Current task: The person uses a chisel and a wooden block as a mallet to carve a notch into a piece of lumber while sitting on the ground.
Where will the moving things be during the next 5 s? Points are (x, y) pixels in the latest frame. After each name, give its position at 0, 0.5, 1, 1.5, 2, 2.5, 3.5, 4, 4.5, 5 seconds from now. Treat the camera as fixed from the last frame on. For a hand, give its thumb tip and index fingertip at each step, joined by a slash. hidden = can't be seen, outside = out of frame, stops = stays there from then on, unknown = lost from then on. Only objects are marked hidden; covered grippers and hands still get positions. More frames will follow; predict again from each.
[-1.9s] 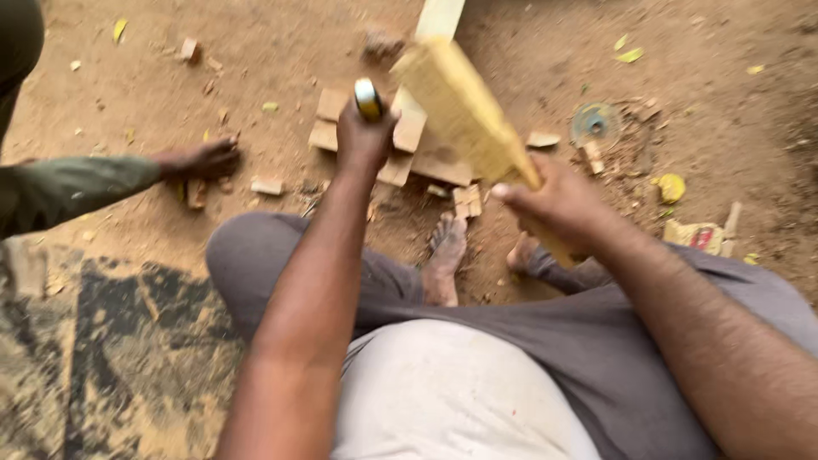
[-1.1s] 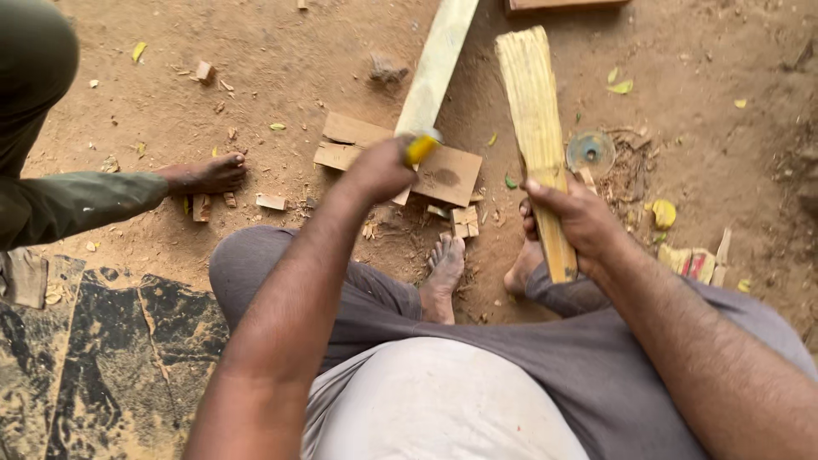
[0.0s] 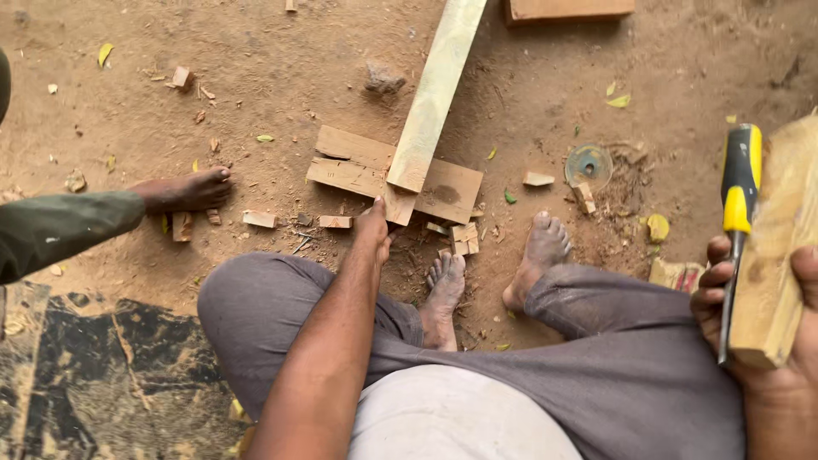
yellow and black chisel: (736, 227) (690, 242) (683, 225) (550, 219) (485, 169) (485, 175) (476, 177) (471, 177) (471, 172) (457, 171)
tapered wooden mallet block: (780, 243) (740, 239) (735, 225) (639, 226) (705, 252) (731, 245) (511, 206) (553, 198) (556, 191) (538, 190)
long pale lumber with notched end: (436, 92) (487, 88) stops
left hand: (379, 199)/(381, 206) (391, 206)/(391, 210) (458, 254)/(441, 239) (535, 170)/(544, 173) (511, 195)/(503, 156) (515, 203)/(499, 164) (490, 150)/(499, 163) (495, 199)/(487, 192) (487, 196)/(484, 186) (480, 194)/(478, 179)
right hand: (813, 254)/(738, 241) (766, 264)/(694, 244) (772, 242)/(693, 209) (647, 302)/(594, 257) (696, 293)/(668, 279) (737, 284)/(692, 269) (522, 298)/(551, 258) (530, 293)/(556, 262) (530, 294)/(553, 263) (529, 291)/(558, 259)

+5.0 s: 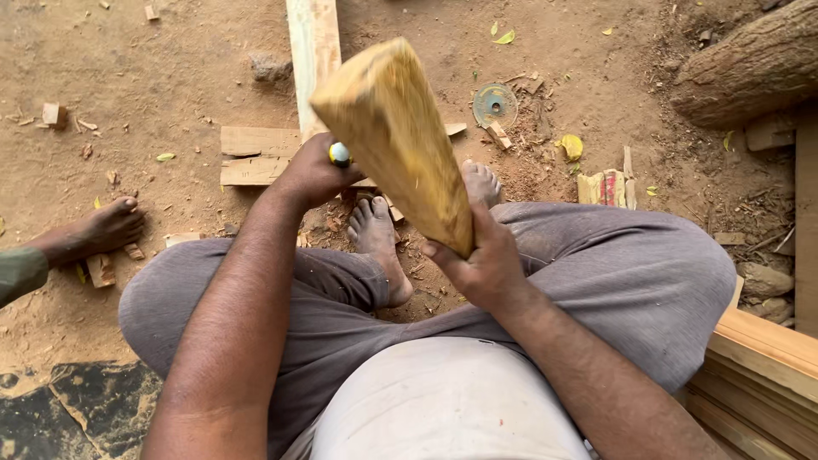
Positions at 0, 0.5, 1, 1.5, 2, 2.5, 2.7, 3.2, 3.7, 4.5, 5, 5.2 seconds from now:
yellow and black chisel: (337, 155) (328, 155) (317, 155) (322, 156) (327, 156) (353, 171) (349, 170) (339, 169) (330, 168) (325, 170) stops
tapered wooden mallet block: (403, 147) (381, 167) (421, 141) (387, 168) (391, 155) (392, 153) (381, 166) (376, 171) (385, 168) (390, 158) (371, 169) (383, 176)
left hand: (367, 170)/(363, 157) (366, 164)/(365, 150) (357, 165)/(354, 145) (370, 178)/(364, 162) (363, 164)/(365, 153) (381, 182)/(375, 170) (373, 172)/(375, 157) (379, 183)/(379, 169) (355, 182)/(350, 163) (355, 185)/(353, 169) (352, 182)/(347, 161) (355, 185)/(345, 162)
right hand: (424, 244)/(446, 206) (410, 246)/(433, 209) (437, 240)/(450, 208) (416, 240)/(436, 210) (421, 246)/(439, 208) (418, 235)/(436, 202) (416, 245)/(432, 210) (410, 250)/(430, 213) (415, 243)/(431, 208) (424, 241)/(438, 209) (409, 250)/(420, 207) (410, 243)/(424, 207)

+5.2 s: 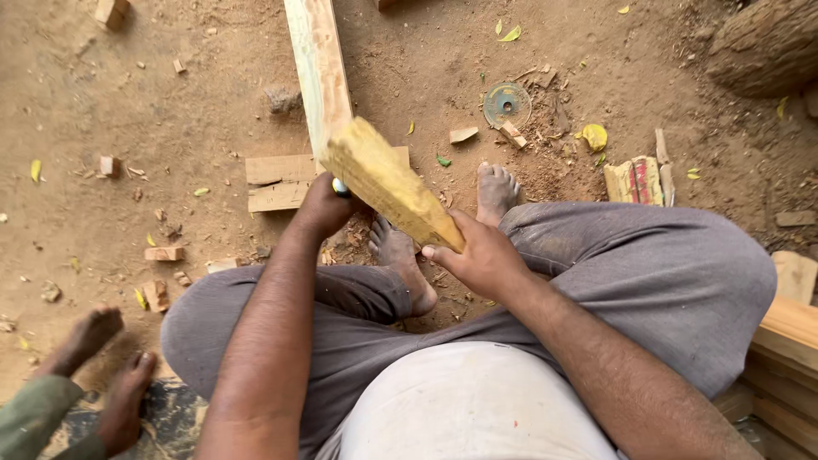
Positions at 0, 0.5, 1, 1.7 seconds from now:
tapered wooden mallet block: (394, 187) (398, 184) (383, 206) (397, 204)
left hand: (370, 194)/(359, 172) (369, 202)/(368, 189) (381, 184)/(387, 183) (377, 197)/(369, 177)

